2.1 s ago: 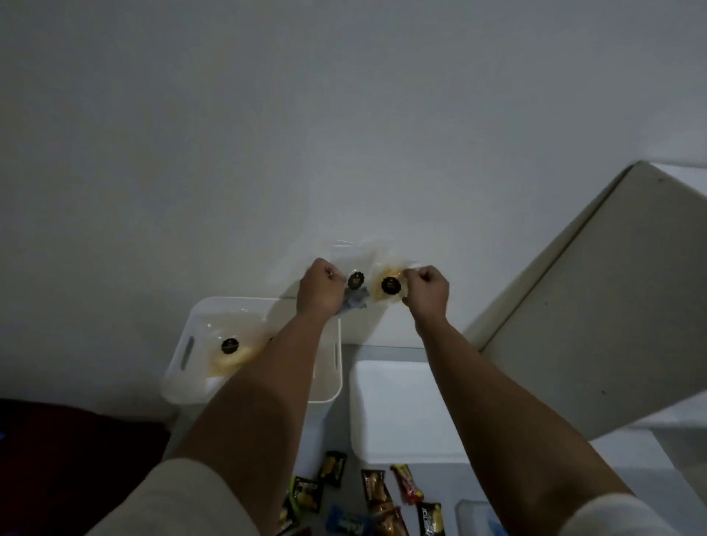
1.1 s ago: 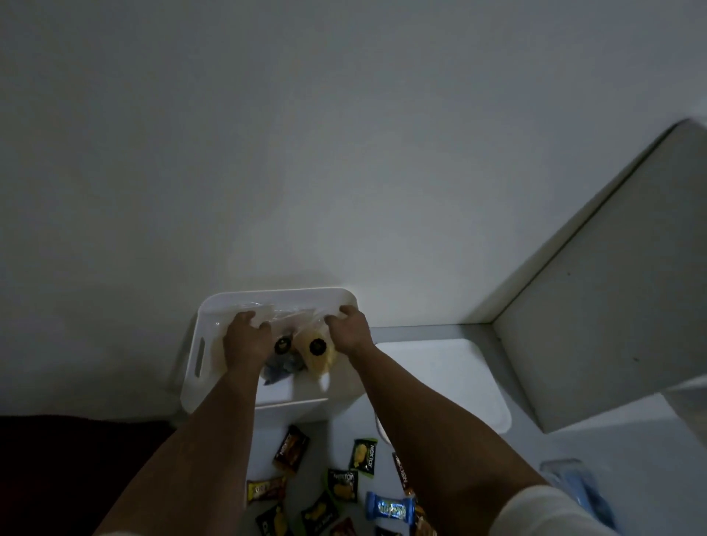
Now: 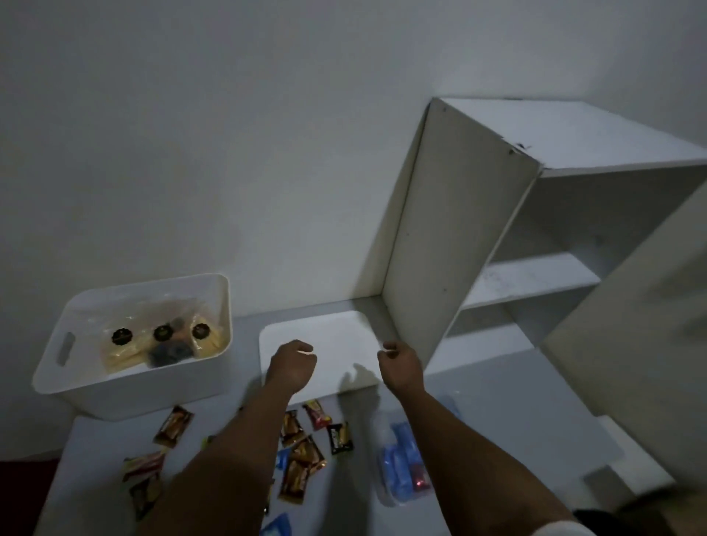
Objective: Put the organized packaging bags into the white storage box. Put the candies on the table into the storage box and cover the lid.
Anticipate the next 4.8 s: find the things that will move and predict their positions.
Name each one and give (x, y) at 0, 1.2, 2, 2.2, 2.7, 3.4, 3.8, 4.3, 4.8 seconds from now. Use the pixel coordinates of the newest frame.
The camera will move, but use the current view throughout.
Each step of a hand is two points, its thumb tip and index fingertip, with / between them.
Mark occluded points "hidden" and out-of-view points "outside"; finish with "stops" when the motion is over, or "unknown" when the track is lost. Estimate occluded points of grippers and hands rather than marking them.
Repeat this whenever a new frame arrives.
clear tub of blue packets: (404, 455) (430, 444) (272, 341) (191, 308) (172, 325) (178, 336) (175, 341) (186, 345) (186, 345)
large bunch of assorted candies: (282, 470) (282, 470) (282, 470) (282, 470) (282, 470) (282, 470) (282, 470) (282, 470) (251, 513)
left hand: (311, 358)/(314, 354) (411, 449)/(406, 456) (254, 327)/(238, 336) (173, 301)/(174, 312) (165, 331)/(166, 341) (168, 348)/(172, 355) (162, 334)/(154, 347) (161, 517)/(141, 464) outside/(198, 506)
right hand: (380, 356)/(382, 350) (443, 426)/(447, 432) (290, 319)/(292, 321) (202, 293)/(223, 281) (164, 330)/(215, 287) (168, 338)/(216, 300) (168, 341)/(200, 313) (295, 421)/(319, 403) outside/(276, 446)

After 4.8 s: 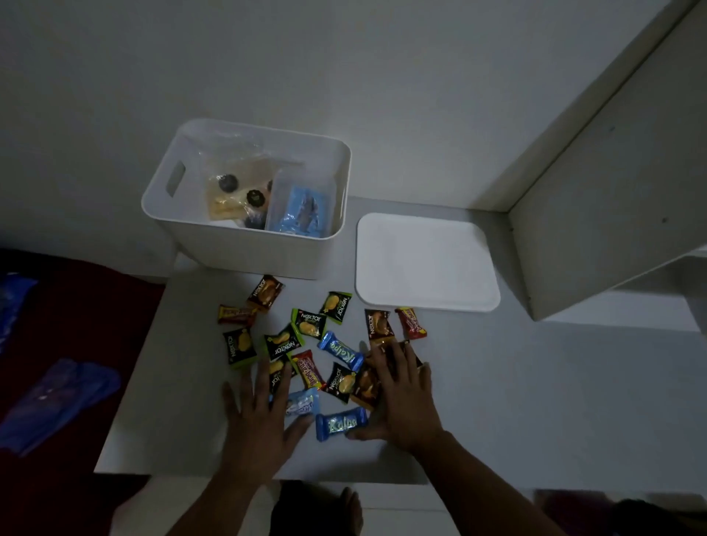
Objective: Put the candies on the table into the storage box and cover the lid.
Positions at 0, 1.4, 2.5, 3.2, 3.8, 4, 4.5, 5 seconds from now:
large bunch of assorted candies: (315, 385) (322, 367) (227, 150) (226, 220) stops
handful of brown, red and black candies: (261, 296) (261, 296) (261, 296) (261, 296) (270, 286) (276, 290) (271, 305) (286, 313)
handful of blue, green and red candies: (345, 346) (345, 346) (345, 346) (345, 346) (335, 324) (322, 331) (322, 339) (319, 339)
left hand: (311, 418)/(286, 372) (309, 387)/(300, 366) (196, 173)/(181, 161) (249, 230)/(247, 232) (305, 337)/(279, 281) (307, 330)/(296, 292) (288, 332)/(285, 304) (289, 318)/(288, 309)
right hand: (346, 435)/(374, 344) (340, 377)/(348, 361) (231, 150)/(240, 138) (367, 200)/(361, 193) (337, 334)/(372, 297) (304, 351)/(337, 292) (311, 344)/(321, 328) (310, 346)/(319, 330)

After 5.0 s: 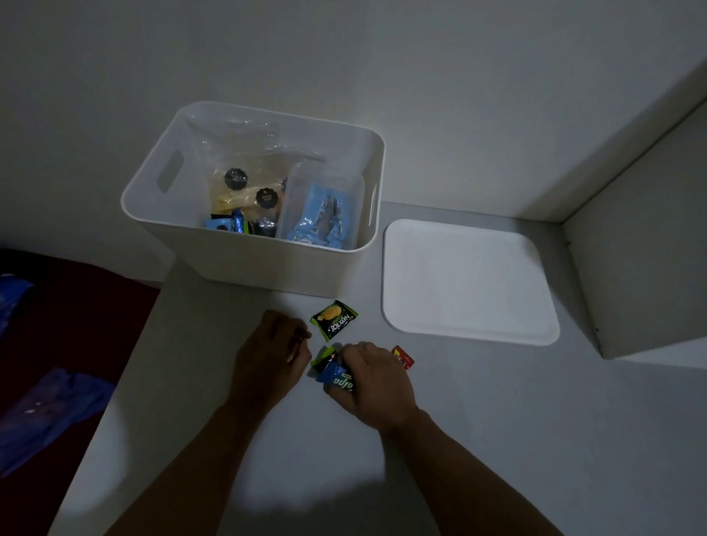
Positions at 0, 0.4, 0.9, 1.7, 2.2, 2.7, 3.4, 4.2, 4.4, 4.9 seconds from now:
handful of brown, red and black candies: (296, 337) (334, 316) (319, 349) (306, 348) (232, 126) (217, 208) hidden hidden hidden hidden
handful of blue, green and red candies: (335, 370) (348, 381) (354, 364) (388, 361) (357, 132) hidden hidden hidden hidden hidden
white storage box lid: (468, 281) (468, 281) (468, 281) (468, 281) (468, 281) (468, 281) (479, 278) (546, 225) (526, 170) (279, 127)
left hand: (300, 346)/(299, 335) (338, 344)/(339, 321) (326, 356)/(324, 346) (310, 357)/(306, 344) (243, 128)/(239, 136) (213, 127)/(208, 142) (446, 284)/(402, 266) (472, 199)/(459, 202) (430, 125)/(416, 148) (130, 103)/(158, 111)
right hand: (324, 384)/(337, 363) (347, 391)/(357, 368) (348, 380)/(359, 354) (379, 383)/(393, 364) (322, 152)/(337, 134) (258, 146)/(278, 121) (532, 292)/(551, 290) (636, 275)/(627, 280) (627, 228)/(613, 235) (407, 172)/(399, 166)

